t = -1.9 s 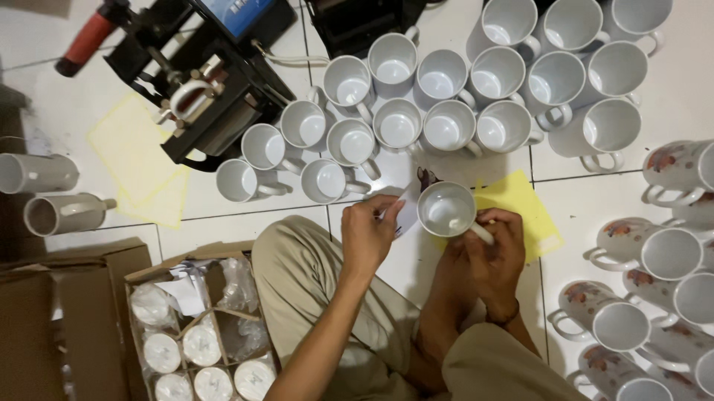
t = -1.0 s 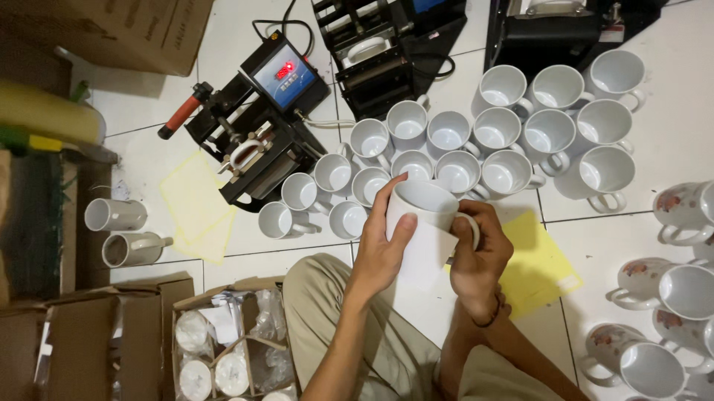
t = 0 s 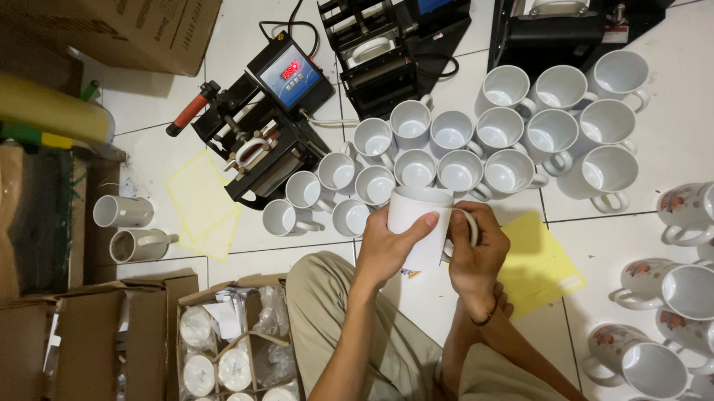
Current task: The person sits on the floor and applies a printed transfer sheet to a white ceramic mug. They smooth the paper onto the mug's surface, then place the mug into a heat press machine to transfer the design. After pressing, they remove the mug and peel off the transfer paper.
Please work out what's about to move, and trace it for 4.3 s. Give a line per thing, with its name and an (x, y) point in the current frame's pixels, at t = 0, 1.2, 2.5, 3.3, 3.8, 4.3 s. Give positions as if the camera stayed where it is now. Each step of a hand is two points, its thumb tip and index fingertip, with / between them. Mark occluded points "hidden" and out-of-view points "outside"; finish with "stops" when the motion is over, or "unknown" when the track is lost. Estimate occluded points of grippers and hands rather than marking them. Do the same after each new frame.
white ceramic mug: (422, 221) (400, 233) (396, 241) (400, 236) (398, 239) (396, 241)
white transfer sheet: (417, 236) (396, 242) (390, 252) stops
left hand: (443, 220)/(425, 224) (415, 246)/(414, 222) (396, 256)/(409, 229) (402, 248)/(406, 222) (399, 250)/(409, 230) (398, 254)/(410, 234)
right hand: (461, 215)/(454, 231) (432, 251)/(457, 210) (402, 276)/(422, 230) (408, 272)/(426, 230) (405, 272)/(417, 237) (405, 273)/(416, 236)

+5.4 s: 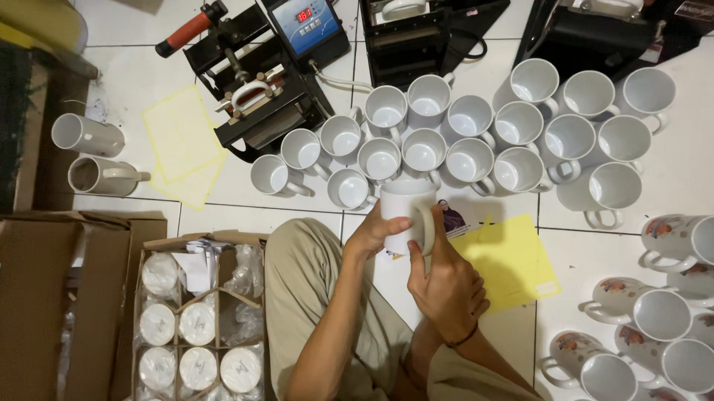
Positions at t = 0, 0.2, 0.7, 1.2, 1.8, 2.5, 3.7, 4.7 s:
white ceramic mug: (407, 214) (410, 213) (409, 217) (406, 219) (410, 210) (410, 217) (419, 214) (518, 263)
white transfer sheet: (396, 221) (397, 219) (398, 225) (396, 226) (401, 220) (399, 227) (406, 224) (488, 249)
left hand: (410, 228)/(419, 196) (413, 230)/(423, 197) (410, 229)/(417, 201) (407, 231)/(418, 208) (414, 235)/(419, 195) (407, 231)/(423, 213) (417, 231)/(431, 204) (499, 285)/(513, 243)
right hand: (413, 249)/(439, 216) (415, 249)/(442, 215) (412, 254)/(438, 217) (410, 255)/(437, 220) (422, 251)/(444, 215) (416, 253)/(439, 218) (403, 250)/(446, 220) (489, 281)/(532, 261)

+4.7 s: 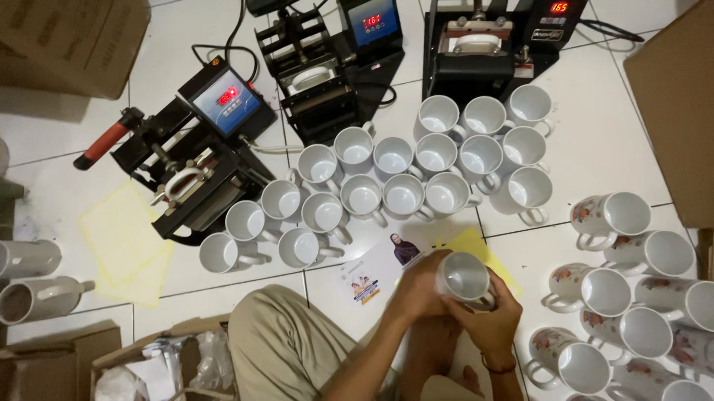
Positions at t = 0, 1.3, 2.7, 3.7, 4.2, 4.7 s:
white ceramic mug: (464, 280) (475, 270) stops
white transfer sheet: (436, 273) (474, 228) stops
white mug with printed design: (474, 45) (474, 45) (474, 45) (468, 30) outside (644, 82)
white transfer sheet with tape: hidden hidden hidden hidden outside (613, 101)
left hand: (455, 305)/(456, 261) (450, 117)/(457, 65) (451, 113)/(453, 58) (452, 110)/(454, 56) (456, 122)/(468, 66) (450, 124)/(457, 67)
right hand: (446, 303)/(478, 273) outside outside (459, 37)/(465, 37) outside/(476, 1) (633, 116)/(615, 130)

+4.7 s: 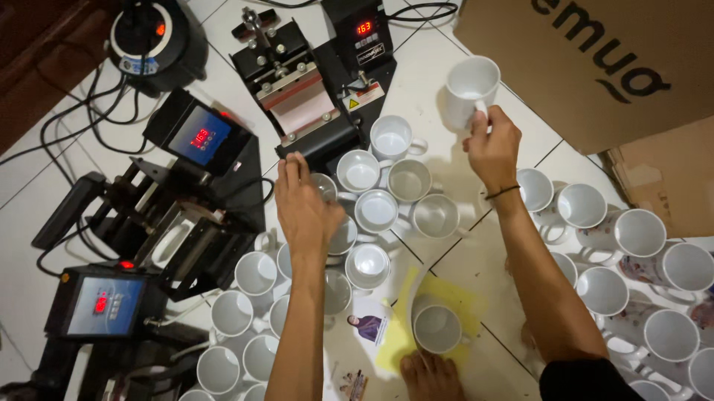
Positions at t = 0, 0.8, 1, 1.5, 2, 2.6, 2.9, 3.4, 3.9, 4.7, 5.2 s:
white ceramic mug: (392, 137) (392, 137) (392, 137) (383, 104) (347, 84) (330, 98) (306, 110) (295, 116) (295, 116) (305, 123) (305, 123)
left hand: (329, 214)/(300, 163) (324, 210)/(298, 162) (330, 204)/(300, 164) (324, 194)/(293, 161) (329, 200)/(295, 162) (334, 198)/(297, 162) (334, 195)/(297, 163) (328, 191)/(292, 161) (326, 193)/(291, 164) stops
right hand: (481, 120)/(474, 136) (475, 139)/(478, 143) (435, 153)/(435, 144) (398, 102)/(407, 101) (358, 84)/(358, 79) (338, 98)/(340, 94) (313, 112)/(312, 108) (299, 121)/(303, 117) (297, 123)/(300, 120) outside outside

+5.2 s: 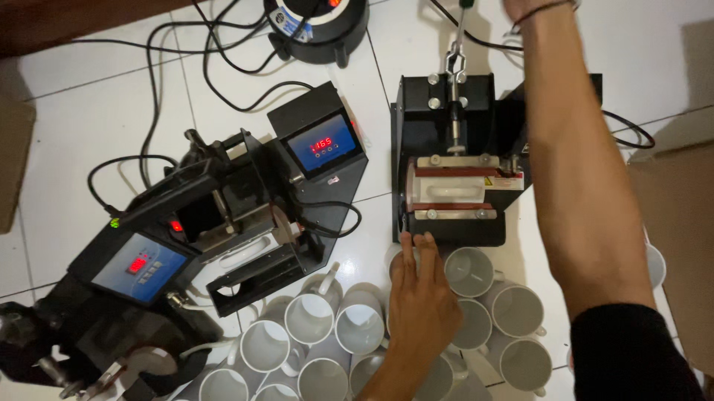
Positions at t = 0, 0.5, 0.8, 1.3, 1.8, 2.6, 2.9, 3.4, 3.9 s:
white mug with printed design: (654, 265) (654, 265) (654, 265) (654, 265) (654, 265) (654, 265) (645, 281) (622, 268) (630, 259)
white transfer sheet with tape: hidden hidden hidden (609, 260) (609, 260) (609, 260) (601, 259) (590, 258) (609, 251)
heat press lever with red grip: (442, 67) (464, 103) (482, 133) (491, 132) stops

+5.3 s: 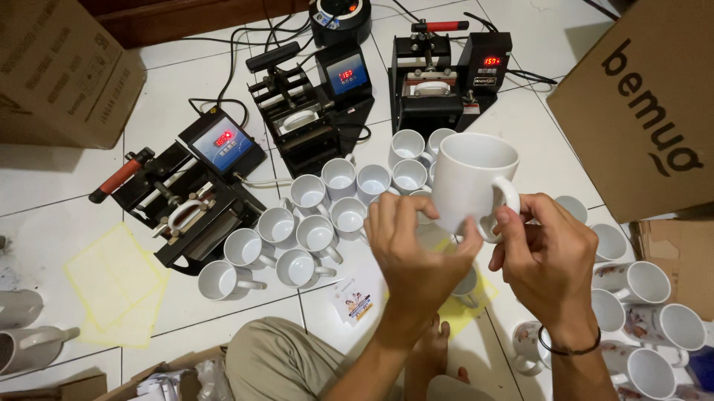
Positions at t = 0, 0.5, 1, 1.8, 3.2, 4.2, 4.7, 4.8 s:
white mug with printed design: (474, 182) (471, 182) (473, 180) (484, 175) (489, 173) (473, 237) (471, 220) (474, 214)
white transfer sheet with tape: (457, 194) (451, 192) (454, 190) (462, 185) (432, 152) (396, 174) (419, 231) (418, 241)
left hand: (461, 226)/(431, 227) (455, 225)/(439, 238) (472, 220)/(474, 222) (468, 220)/(470, 228) (397, 196)/(391, 197) (317, 98)/(294, 78) (322, 220)/(300, 196) (318, 246)/(306, 218)
right hand: (505, 215)/(507, 238) (505, 215)/(504, 235) (507, 215)/(510, 233) (515, 213)/(512, 233) (536, 217)/(528, 231) (492, 293)/(490, 282) (487, 281)/(486, 272) (489, 279)/(487, 271)

